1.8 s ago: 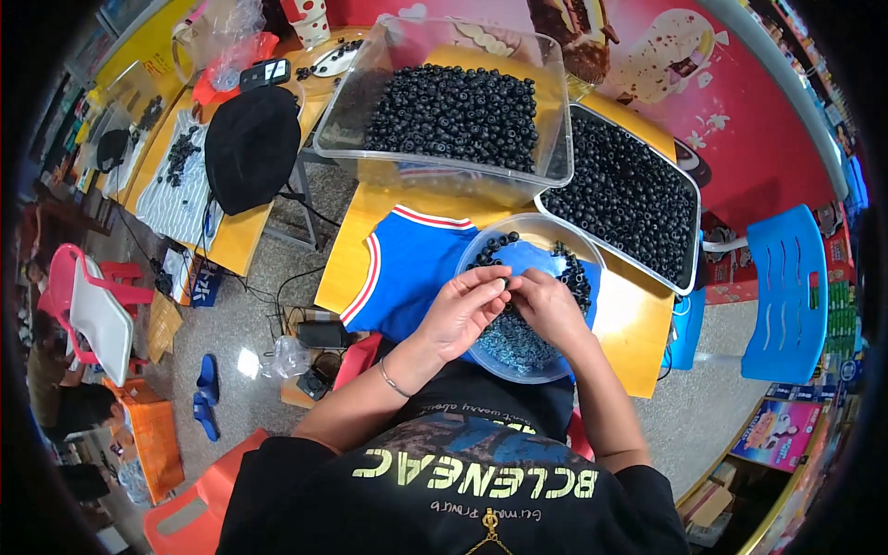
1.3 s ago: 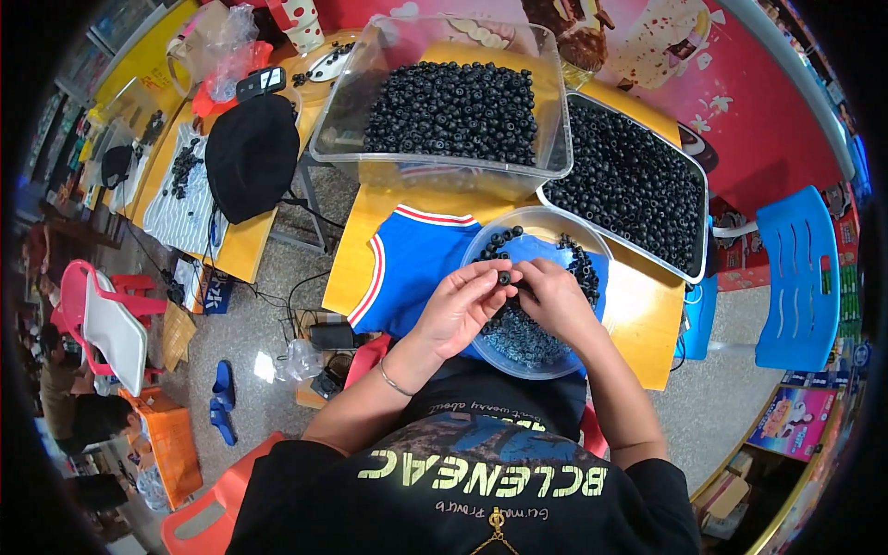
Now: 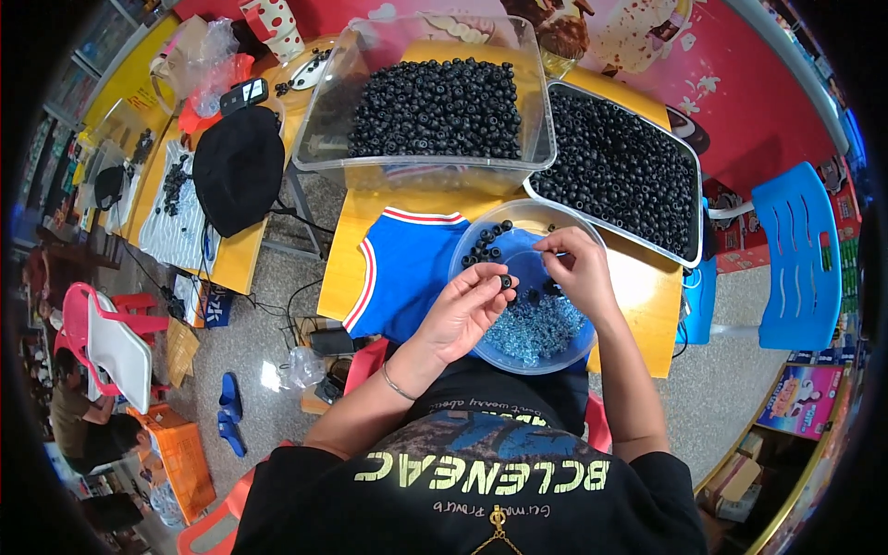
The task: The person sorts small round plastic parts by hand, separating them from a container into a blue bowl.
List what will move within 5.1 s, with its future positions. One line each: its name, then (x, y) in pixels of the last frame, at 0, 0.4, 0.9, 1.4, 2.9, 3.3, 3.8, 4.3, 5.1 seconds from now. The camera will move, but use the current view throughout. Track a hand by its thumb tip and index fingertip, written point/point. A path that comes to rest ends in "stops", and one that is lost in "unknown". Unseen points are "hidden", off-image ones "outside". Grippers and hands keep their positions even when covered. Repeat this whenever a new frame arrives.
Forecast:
small black plastic wheel: (505, 282) (518, 289) (521, 296) (520, 321) hidden hidden hidden hidden hidden
left hand: (495, 277)/(505, 265) (506, 282)/(514, 271) (509, 287)/(517, 278) (519, 309)/(524, 276) (512, 265)/(507, 260) (500, 264)/(510, 264) (530, 311)/(535, 291) (536, 309)/(533, 296) (539, 309)/(530, 296)
right hand: (552, 254)/(545, 246) (535, 298)/(542, 282) (524, 306)/(536, 291) (517, 334)/(523, 308) (530, 287)/(535, 274) (536, 297)/(531, 292) (538, 295)/(541, 279) (548, 296)/(553, 282) (548, 301)/(558, 284)

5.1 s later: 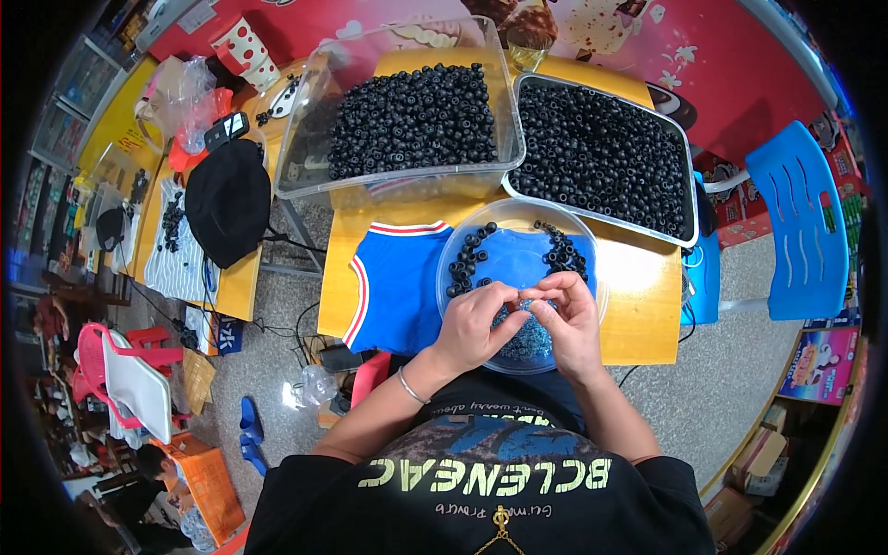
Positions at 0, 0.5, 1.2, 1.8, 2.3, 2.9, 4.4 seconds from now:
small black plastic wheel: (522, 304) (525, 312) (514, 306) (506, 300) (507, 308) (476, 289) hidden
left hand: (528, 309)/(518, 297) (517, 301)/(517, 328) (511, 304)/(519, 311) (503, 307)/(511, 290) (501, 308)/(508, 295) (470, 283)/(482, 273) (476, 277)/(491, 265)
right hand: (536, 300)/(545, 282) (532, 311)/(538, 300) (550, 298)/(554, 285) (545, 297)/(550, 280) (524, 309)/(525, 295) (548, 250)/(543, 242) (538, 266)/(531, 253)

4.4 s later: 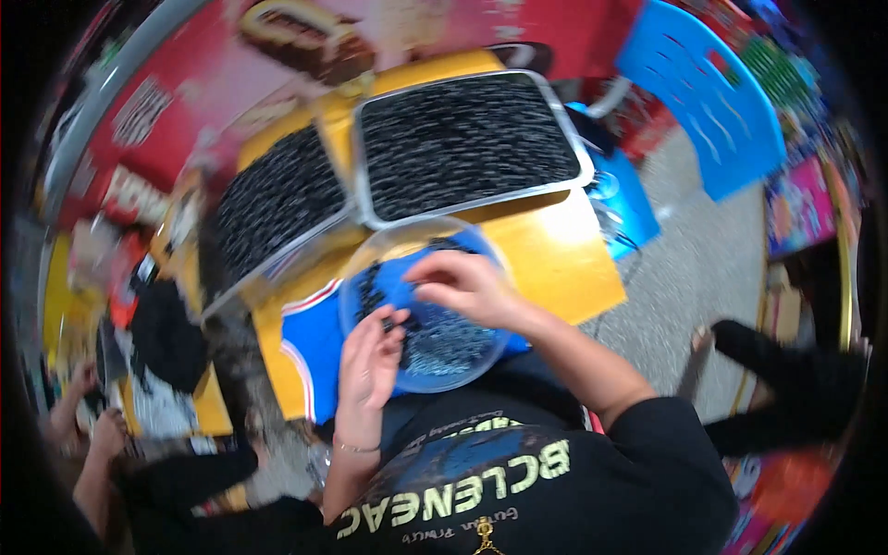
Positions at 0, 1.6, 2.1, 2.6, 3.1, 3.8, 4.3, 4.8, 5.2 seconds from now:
small black plastic wheel: hidden (408, 329) (415, 341) (415, 335) (418, 329) (423, 341) hidden hidden hidden
left hand: (376, 322)/(387, 304) (397, 324)/(407, 312) (403, 332)/(398, 303) (403, 327)/(399, 306) (405, 321)/(406, 317) (415, 331)/(409, 304) (326, 264)/(316, 259) (394, 300)/(397, 285) (408, 320)/(415, 304)
right hand: (423, 287)/(412, 278) (422, 332)/(424, 322) (424, 350)/(408, 329) (422, 345)/(411, 323) (428, 336)/(433, 322) (426, 350)/(420, 332) (441, 306)/(430, 277) (449, 246)/(435, 233) (452, 261)/(443, 254)

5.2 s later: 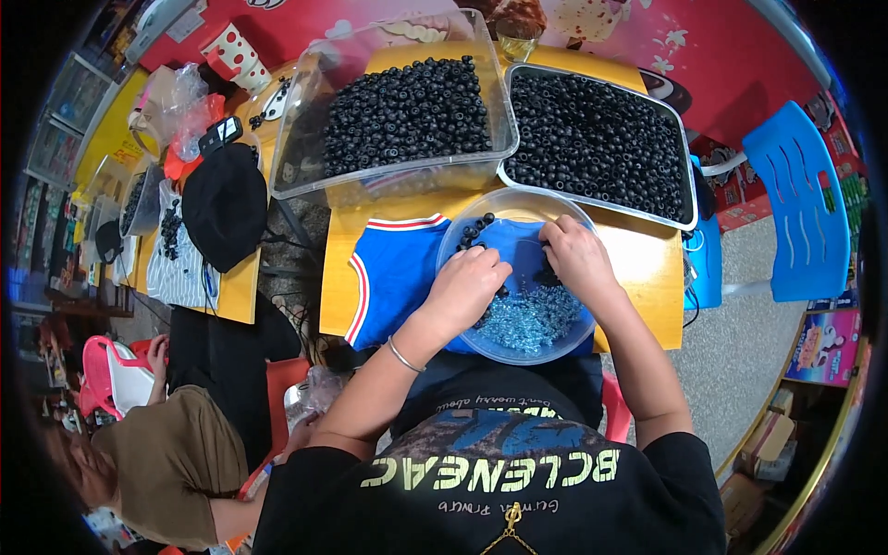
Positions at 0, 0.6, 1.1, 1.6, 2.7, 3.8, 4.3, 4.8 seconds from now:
small black plastic wheel: hidden (500, 265) (501, 274) (510, 277) (504, 278) (514, 286) (518, 290) (518, 292)
right hand: (558, 245)/(552, 235) (538, 276)/(531, 269) (535, 284)/(533, 272) (526, 285)/(531, 274) (555, 281)/(543, 253) (535, 297)/(537, 279) (528, 300)/(538, 286) (528, 303)/(539, 289)

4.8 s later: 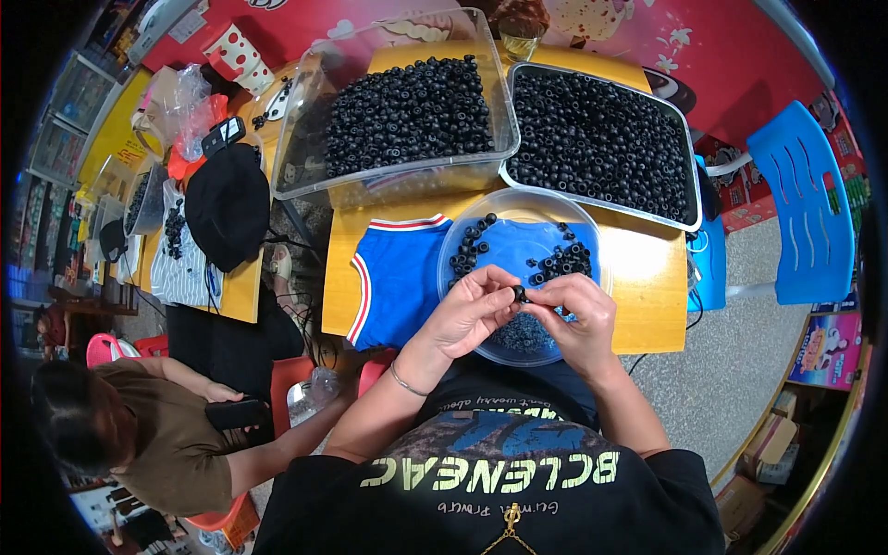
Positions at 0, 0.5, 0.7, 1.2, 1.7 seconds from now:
left hand: (510, 289)/(513, 276) (509, 289)/(516, 281) (516, 298)/(519, 273) (510, 275)/(507, 250) (388, 546)/(449, 526)
right hand: (529, 305)/(540, 291) (526, 312)/(535, 293) (521, 324)/(525, 300) (526, 312)/(528, 283) (548, 275)/(544, 260)

